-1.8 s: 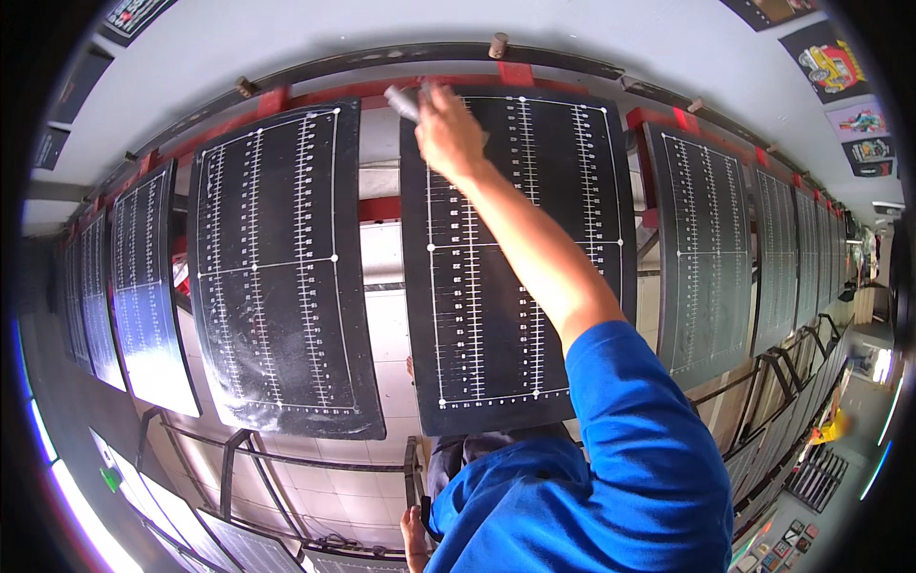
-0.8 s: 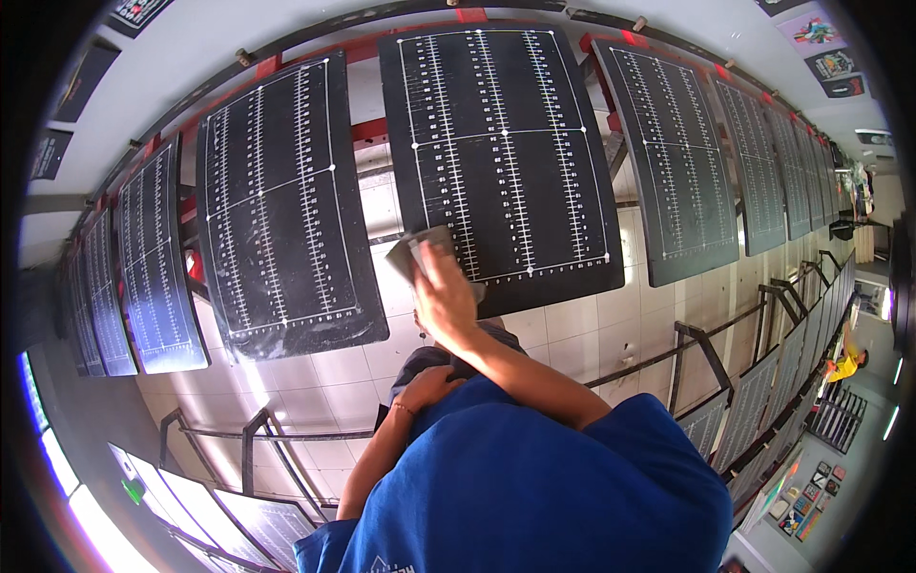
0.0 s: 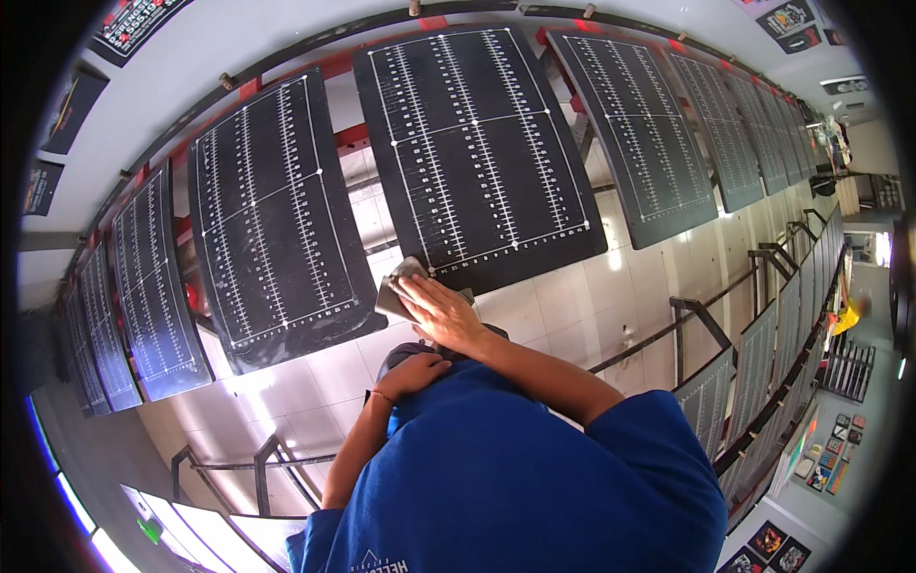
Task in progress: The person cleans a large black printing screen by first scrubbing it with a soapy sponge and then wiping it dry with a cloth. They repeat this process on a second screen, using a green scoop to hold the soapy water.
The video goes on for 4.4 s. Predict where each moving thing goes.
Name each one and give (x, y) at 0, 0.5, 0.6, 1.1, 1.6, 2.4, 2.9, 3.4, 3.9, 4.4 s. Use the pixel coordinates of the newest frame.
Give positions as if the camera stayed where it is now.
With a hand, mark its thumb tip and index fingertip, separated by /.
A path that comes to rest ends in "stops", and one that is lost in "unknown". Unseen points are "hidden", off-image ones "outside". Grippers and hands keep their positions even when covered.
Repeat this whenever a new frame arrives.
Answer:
grey wiping cloth: (404, 291) (588, 234) (536, 241) (383, 288) (313, 269) (238, 289) (280, 261) (281, 261) (167, 283) (151, 221)
left hand: (450, 366)/(443, 370) (440, 350)/(433, 358) (430, 348)/(424, 358) (318, 392)/(326, 397) (278, 428)/(286, 432) (260, 415)/(269, 416) (248, 403)/(254, 400) (215, 348)/(221, 336) (153, 279)/(144, 268) (104, 238)/(104, 228)
right hand: (419, 319)/(405, 293) (569, 254)/(577, 235) (521, 268)/(527, 253) (393, 308)/(384, 292) (342, 243)/(354, 206) (250, 301)/(246, 287) (290, 227)/(293, 219) (261, 220)/(268, 220) (210, 225)/(212, 224) (282, 81)/(282, 85)

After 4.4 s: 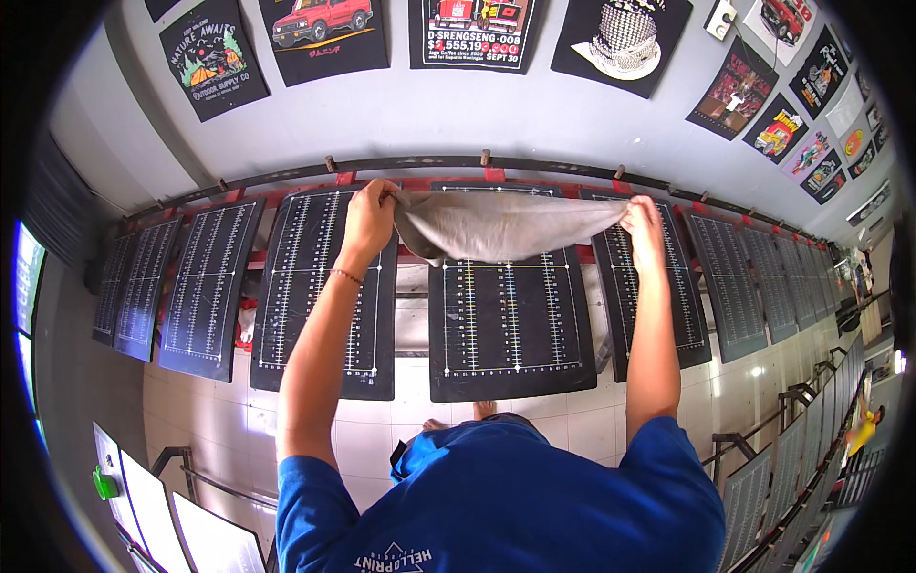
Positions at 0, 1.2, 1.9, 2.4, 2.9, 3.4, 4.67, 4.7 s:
grey wiping cloth: (504, 226) (505, 304) (466, 293) (463, 299) (458, 296) (447, 286) (419, 379) (423, 380)
left hand: (392, 198)/(394, 191) (404, 404)/(403, 401) (378, 484)/(382, 486) (362, 495)/(366, 497) (361, 490)/(364, 492) (367, 496)/(371, 499) (367, 453)/(370, 457) (365, 450)/(369, 454)
right hand: (634, 207)/(631, 208) (582, 322)/(593, 327) (488, 290)/(495, 286) (447, 295)/(472, 273) (479, 281)/(490, 280) (430, 306)/(443, 280) (438, 406)/(430, 386) (442, 409)/(433, 390)

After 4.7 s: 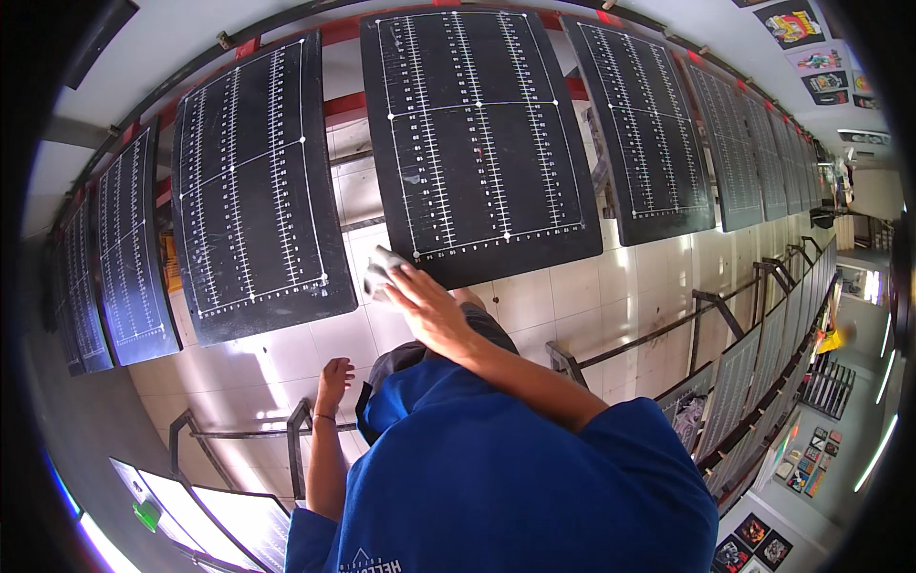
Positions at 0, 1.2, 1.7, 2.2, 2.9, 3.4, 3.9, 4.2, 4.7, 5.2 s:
grey wiping cloth: (385, 272) (542, 231) (520, 113) (536, 71) (523, 166) (431, 215) (384, 149) (539, 73) (444, 103) (364, 18)
left hand: (343, 362)/(348, 362) (362, 347)/(367, 348) (382, 364)/(383, 364) (376, 373)/(380, 376) (373, 378)/(378, 380) (381, 377)/(387, 381) (386, 389)/(391, 394) (404, 418)/(408, 417) (393, 402)/(402, 402) (401, 400)/(407, 399)
right hand: (417, 302)/(401, 281) (545, 263)/(553, 226) (518, 145)/(522, 119) (532, 100)/(535, 79) (537, 194)/(533, 164) (447, 234)/(441, 204) (402, 176)/(390, 157) (537, 89)/(538, 70) (459, 111)/(449, 91) (361, 33)/(351, 26)

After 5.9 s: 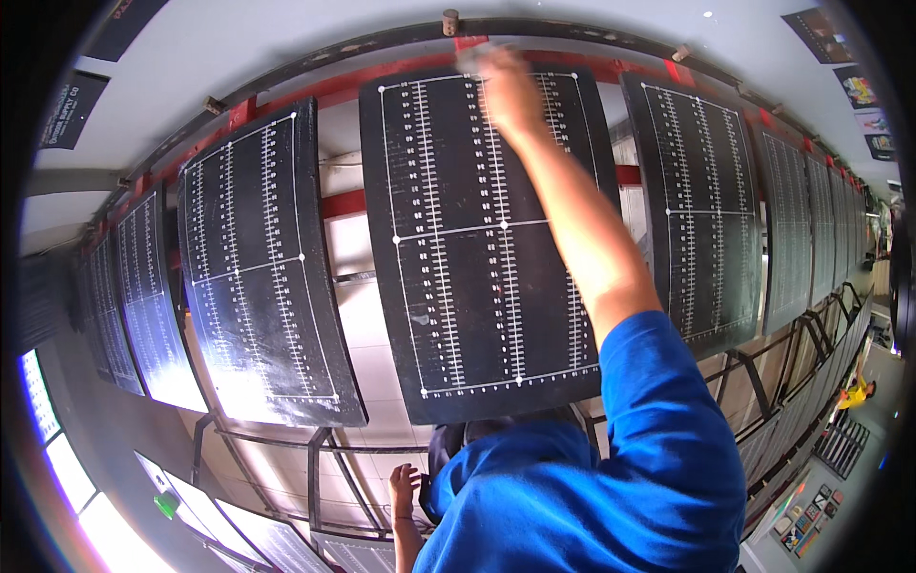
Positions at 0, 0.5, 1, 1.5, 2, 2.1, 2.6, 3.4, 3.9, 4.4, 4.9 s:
grey wiping cloth: (487, 62) (608, 299) (353, 396) (567, 320) (427, 352) (468, 363) (403, 334) (488, 388) (391, 387) (431, 376) (634, 318)
left hand: (405, 464)/(410, 462) (378, 431)/(383, 430) (334, 426)/(338, 424) (331, 439)/(336, 437) (345, 440)/(348, 437) (341, 434)/(346, 433) (343, 434)/(348, 432) (344, 434)/(352, 433) (337, 450)/(343, 449) (336, 444)/(339, 440) (348, 463)/(350, 459)
right hand: (498, 76)/(489, 56) (610, 325)/(616, 295) (374, 413)/(364, 395) (599, 329)/(628, 300) (446, 383)/(448, 361) (487, 387)/(493, 364) (423, 360)/(426, 346) (509, 413)/(506, 398) (408, 414)/(402, 399) (426, 406)/(424, 387) (616, 333)/(637, 320)

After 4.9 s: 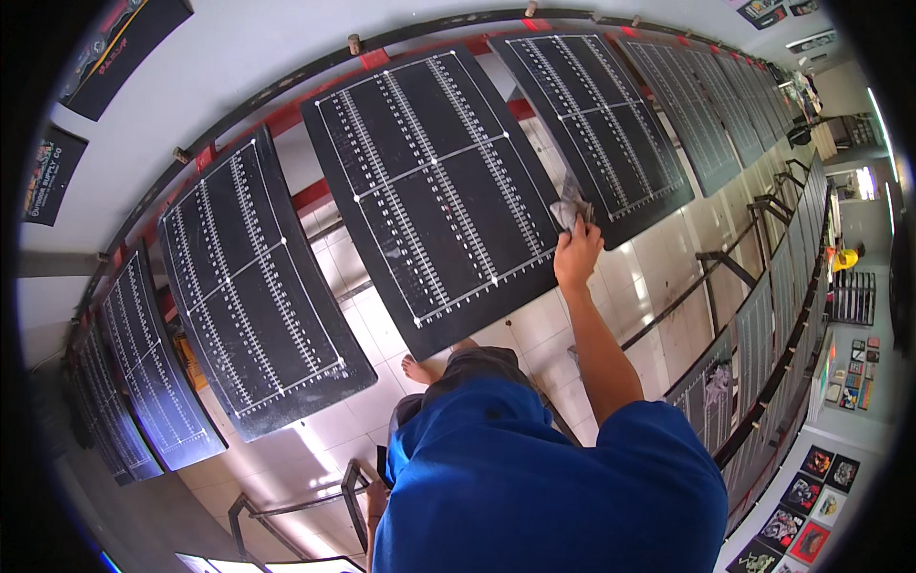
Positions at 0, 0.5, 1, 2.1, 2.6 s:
grey wiping cloth: (571, 212) (336, 167) (490, 61) (221, 403) (237, 327)
left hand: (383, 477)/(384, 474) (401, 480)/(402, 478) (400, 481)/(405, 483) (284, 483)/(290, 480) (293, 493)/(300, 493)
right hand: (562, 231)/(575, 213) (363, 186)/(356, 171) (454, 76)/(464, 69) (237, 421)/(225, 406) (249, 358)/(250, 347)

